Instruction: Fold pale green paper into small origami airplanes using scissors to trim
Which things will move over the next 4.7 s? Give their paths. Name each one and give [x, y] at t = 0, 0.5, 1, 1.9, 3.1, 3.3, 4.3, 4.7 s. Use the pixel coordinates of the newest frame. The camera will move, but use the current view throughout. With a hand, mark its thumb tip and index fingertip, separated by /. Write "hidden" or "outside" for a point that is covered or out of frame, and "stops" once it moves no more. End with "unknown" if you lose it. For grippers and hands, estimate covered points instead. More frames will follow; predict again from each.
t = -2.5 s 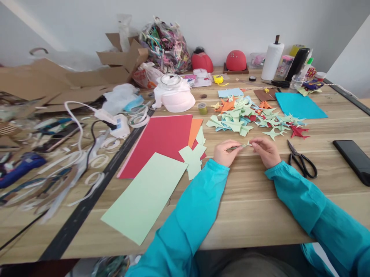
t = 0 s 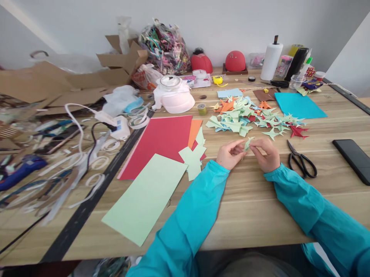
small pale green origami airplane: [247, 145] [245, 148] [244, 150] [246, 154] [242, 150] stops
left hand: [249, 154]/[247, 141] [247, 152]/[244, 143] [248, 152]/[248, 147] [251, 157]/[250, 155] [251, 155]/[246, 152] [249, 153]/[246, 151] [249, 152]/[248, 148] [248, 151]/[247, 146]
right hand: [251, 147]/[248, 147] [250, 148]/[246, 149] [249, 150]/[246, 146] [255, 143]/[255, 141] [251, 147]/[251, 145] [248, 153]/[246, 152] [273, 154]/[269, 150] [299, 164]/[297, 158]

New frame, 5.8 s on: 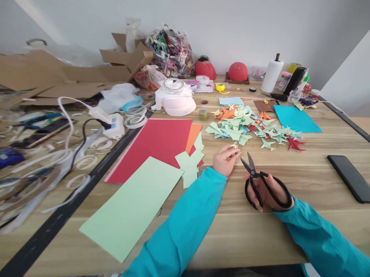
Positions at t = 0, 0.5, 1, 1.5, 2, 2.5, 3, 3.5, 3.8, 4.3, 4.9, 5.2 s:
small pale green origami airplane: [235, 148] [238, 150] [239, 152] [238, 152] [238, 152] [238, 152] [238, 151] [234, 146] [238, 149] [240, 152] stops
right hand: [267, 175]/[244, 177] [262, 171]/[246, 176] [257, 174]/[247, 176] [256, 175]/[247, 178] [255, 175]/[247, 179] [254, 177]/[254, 187] [254, 177]/[251, 183] [269, 174]/[251, 169] [260, 181]/[245, 179] [256, 179]/[245, 179] stops

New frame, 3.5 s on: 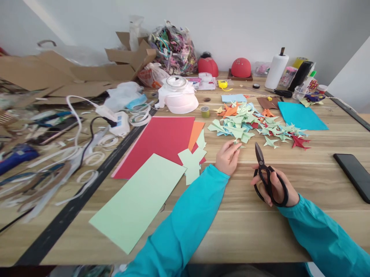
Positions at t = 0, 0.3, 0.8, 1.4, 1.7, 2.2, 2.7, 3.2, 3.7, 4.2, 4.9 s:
small pale green origami airplane: [236, 144] [240, 147] [242, 150] stops
black scissors: [267, 176] [262, 183] stops
left hand: [239, 150]/[242, 144] [241, 152]/[246, 148] [242, 156]/[248, 154] [242, 155]/[243, 156] stops
right hand: [272, 172]/[253, 167] [262, 179]/[247, 176] [258, 177]/[246, 177] [257, 176]/[247, 177] [257, 176]/[248, 179] [256, 175]/[248, 181] [256, 176]/[249, 182] [255, 175]/[252, 186] stops

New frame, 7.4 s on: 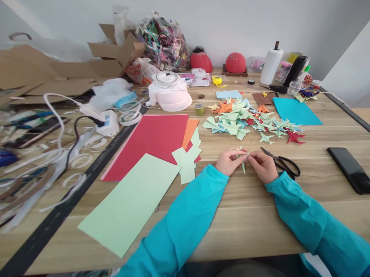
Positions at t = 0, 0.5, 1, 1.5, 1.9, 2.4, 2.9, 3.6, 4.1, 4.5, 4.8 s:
left hand: [248, 157]/[248, 155] [246, 158]/[246, 159] [250, 159]/[246, 162] [248, 160]/[246, 166] [248, 162]/[246, 167] [246, 161]/[244, 167] [247, 158]/[243, 166] [248, 159]/[243, 166] [247, 159]/[244, 166] [247, 159]/[247, 165] [247, 160]/[245, 167]
right hand: [248, 157]/[246, 158] [248, 159]/[249, 160] [248, 159]/[247, 162] [248, 160]/[247, 161] [249, 161]/[246, 161] [249, 162]/[247, 163] [250, 163]/[244, 163] [248, 164]/[245, 166] stops

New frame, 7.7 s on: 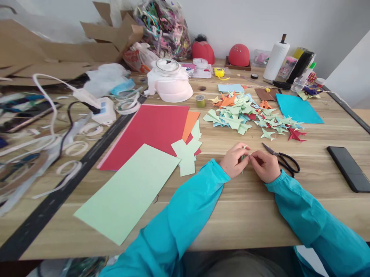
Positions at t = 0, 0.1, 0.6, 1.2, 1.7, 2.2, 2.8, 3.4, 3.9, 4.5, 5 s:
small pale green origami airplane: [243, 158] [243, 158] [242, 157] [241, 157] [242, 158] [242, 158] [245, 159] [245, 159] [245, 158] [245, 158] [240, 150]
left hand: [249, 158]/[250, 160] [249, 158]/[250, 160] [248, 158]/[249, 160] [247, 156]/[246, 159] [248, 157]/[247, 160] [248, 159]/[247, 157] [250, 159]/[249, 158] [251, 159]/[249, 158] [250, 158]/[248, 157] [250, 159]/[248, 158] [247, 150]/[242, 150]

